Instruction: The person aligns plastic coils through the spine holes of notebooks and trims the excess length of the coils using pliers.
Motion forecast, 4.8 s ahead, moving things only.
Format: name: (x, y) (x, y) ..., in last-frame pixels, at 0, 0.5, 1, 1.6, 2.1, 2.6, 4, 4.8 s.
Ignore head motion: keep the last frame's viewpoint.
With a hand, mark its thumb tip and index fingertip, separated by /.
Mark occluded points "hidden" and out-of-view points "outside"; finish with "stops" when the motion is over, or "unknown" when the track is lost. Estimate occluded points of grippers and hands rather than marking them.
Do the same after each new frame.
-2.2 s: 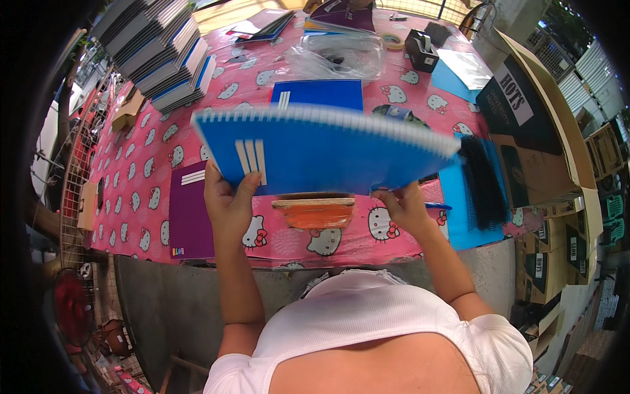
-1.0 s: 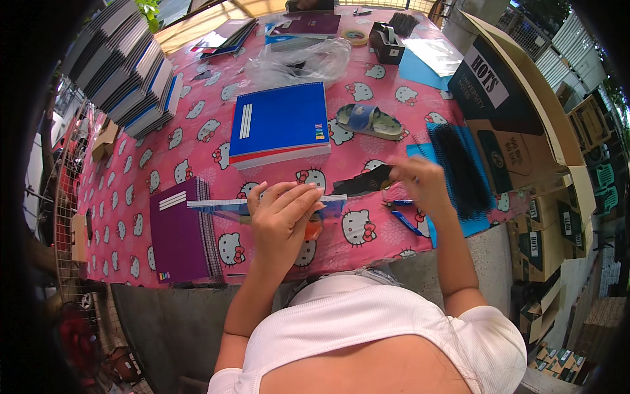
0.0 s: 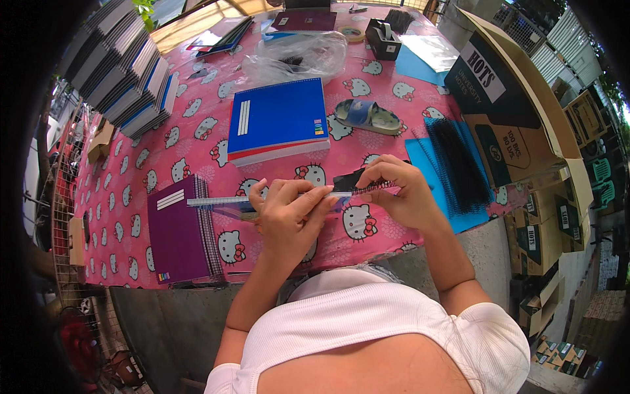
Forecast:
black spiral coil: (384, 184) (379, 187) (376, 195) (371, 192) (371, 188) (373, 162) (369, 167) (367, 185)
left hand: (332, 201)/(326, 191) (334, 201)/(326, 191) (335, 199)/(329, 188) (328, 199)/(320, 189) (330, 196)/(322, 185) (330, 173)/(320, 161) (334, 179)/(318, 168) (330, 192)/(323, 181)
right hand: (364, 198)/(361, 184) (372, 192)/(361, 182) (373, 200)/(358, 183) (352, 199)/(351, 184) (355, 195)/(350, 180) (362, 171)/(356, 158) (359, 176)/(349, 160) (357, 192)/(349, 174)

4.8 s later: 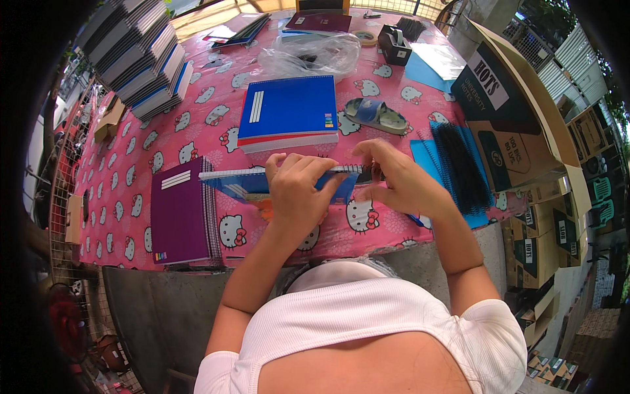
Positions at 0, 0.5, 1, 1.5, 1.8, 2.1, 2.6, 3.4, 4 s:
light blue notebook: (271, 184) (269, 185) (285, 189) (286, 189) (289, 184) (302, 178) (316, 174) (311, 165) (306, 163)
black spiral coil: (376, 171) (371, 175) (392, 188) (395, 184) (401, 181) (404, 176) (379, 161) (348, 149) (323, 140)
blue and grey slide sandal: (376, 115) (376, 115) (375, 111) (366, 141) (397, 131) (331, 149) (310, 147) (293, 109) (271, 124)
left hand: (340, 176)/(333, 165) (336, 177)/(331, 166) (325, 186)/(315, 173) (323, 182)/(310, 175) (322, 183)/(301, 149) (302, 182)/(290, 166) (294, 187)/(273, 169) (252, 173)/(224, 163) (237, 170)/(220, 158)
right hand: (366, 177)/(359, 159) (352, 176)/(355, 162) (384, 127)/(394, 114) (358, 161)/(355, 144) (356, 163)/(346, 145) (341, 162)/(329, 139) (334, 159)/(315, 135) (298, 146)/(275, 125) (281, 144)/(257, 132)

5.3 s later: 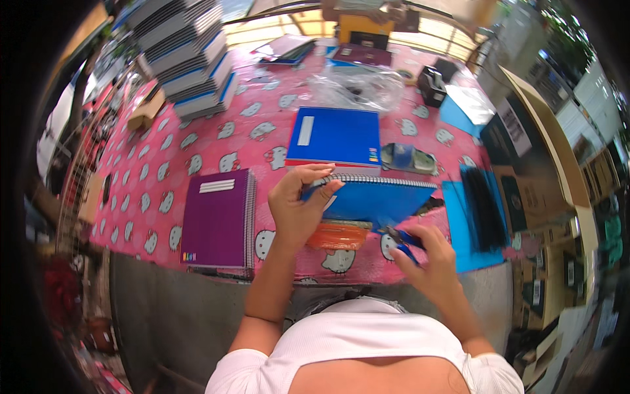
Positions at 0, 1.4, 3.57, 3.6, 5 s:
light blue notebook: (366, 199) (219, 216) stops
dark blue notebook: (335, 136) (337, 135) (343, 207) (345, 207) (340, 211)
black spiral coil: (372, 179) (251, 216) stops
black spiral coil: hidden hidden (464, 189) (462, 189) (433, 214)
left hand: (337, 182)/(327, 172) (176, 250)/(171, 253) (389, 209)/(382, 196) (390, 208)/(383, 196) (395, 224)/(391, 214)
right hand: (394, 251)/(409, 226) (366, 136)/(384, 139) (458, 189)/(458, 181) (458, 189)/(457, 181) (419, 215)/(413, 204)

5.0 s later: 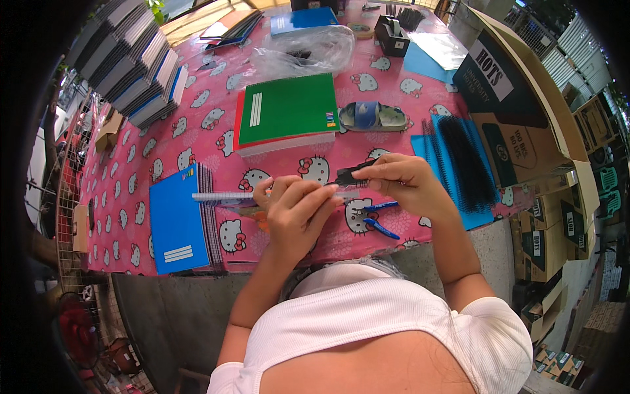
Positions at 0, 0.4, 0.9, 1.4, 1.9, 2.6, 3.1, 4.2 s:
dark blue notebook: (264, 201) (283, 212) (273, 201) (272, 197) (271, 199) (272, 202) (271, 201) (282, 199)
black spiral coil: (386, 181) (385, 219) (383, 186) (380, 182) (397, 183) (380, 188) (381, 184) (383, 176)
blue and grey slide sandal: (373, 117) (373, 117) (373, 117) (373, 117) (373, 117) (366, 114) (349, 159) (344, 144)
left hand: (339, 201)/(331, 190) (335, 234)/(334, 222) (338, 197)/(329, 184) (336, 196)/(330, 183) (336, 193)/(331, 181) (331, 196)/(317, 186) (336, 198)/(314, 193) (319, 191)/(304, 182)
right hand: (370, 185)/(359, 173) (368, 228)/(354, 220) (371, 186)/(369, 172) (364, 181)/(359, 161) (360, 184)/(356, 172) (379, 130)/(384, 107) (356, 167)/(351, 154) (369, 146)/(364, 129)

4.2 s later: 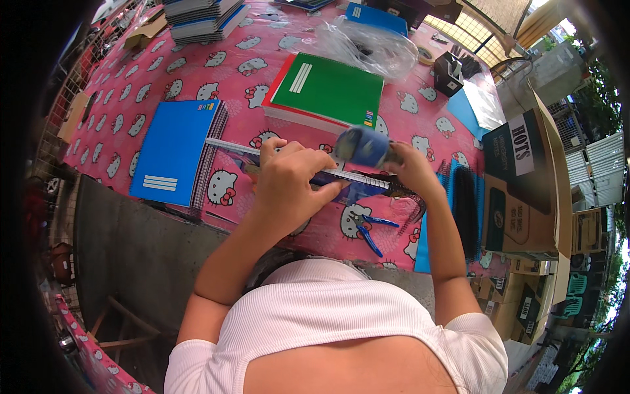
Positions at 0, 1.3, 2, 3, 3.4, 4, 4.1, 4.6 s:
dark blue notebook: (300, 174) (293, 173) (288, 168) (282, 176) (294, 173) (301, 180) (305, 176) (307, 182)
black spiral coil: (406, 194) (399, 199) (391, 188) (374, 213) (389, 211) (394, 212) (392, 208) (382, 198)
blue and grey slide sandal: (366, 149) (362, 150) (362, 150) (390, 159) (371, 173) (407, 164) (355, 167) (353, 150)
left hand: (338, 183)/(330, 168) (344, 190)/(337, 174) (343, 188)/(337, 172) (333, 201)/(325, 179) (336, 196)/(325, 179) (339, 195)/(325, 178) (334, 194)/(321, 174) (305, 177)/(289, 158)
right hand: (388, 161)/(390, 143) (395, 200)/(394, 185) (358, 189)/(368, 177) (385, 177)/(387, 158) (373, 192)/(379, 171) (373, 189)/(376, 166) (366, 180)/(371, 159) (354, 167)/(356, 147)

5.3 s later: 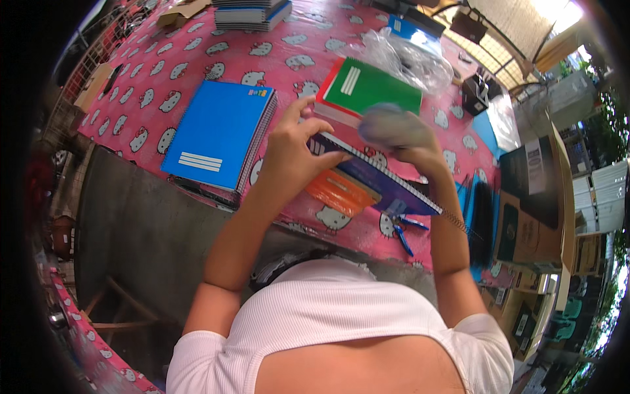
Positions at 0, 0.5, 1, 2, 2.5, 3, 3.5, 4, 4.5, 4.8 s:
dark blue notebook: (366, 180) (365, 170) (367, 172) (444, 188) (431, 180) (195, 111) (219, 133) (231, 121) stops
green notebook: (372, 92) (372, 92) (372, 92) (372, 92) (372, 92) (372, 92) (374, 103) (389, 96) (350, 166) (326, 169)
black spiral coil: (399, 181) (381, 161) (382, 165) (443, 172) (436, 161) (221, 120) (251, 146) (264, 140) stops
blue and grey slide sandal: (394, 128) (409, 116) (459, 130) (456, 158) stops
blue-handled pliers: (404, 230) (404, 230) (404, 230) (439, 202) (411, 217) (405, 234) stops
left hand: (341, 155)/(328, 131) (327, 137)/(314, 108) (315, 132)/(314, 113) (417, 167)/(419, 154) (398, 141)/(396, 130) outside (258, 100)/(263, 87) (313, 85)/(295, 58) (318, 160)/(305, 124) (312, 171)/(280, 134)
right hand: (385, 160)/(380, 127) (379, 146)/(371, 111) (451, 147)/(464, 139) (422, 217)/(453, 192) (405, 231)/(412, 212) (415, 172)/(420, 168) (406, 122)/(409, 133) (419, 142)/(432, 131) (391, 202)/(403, 179) (372, 204)/(387, 182)

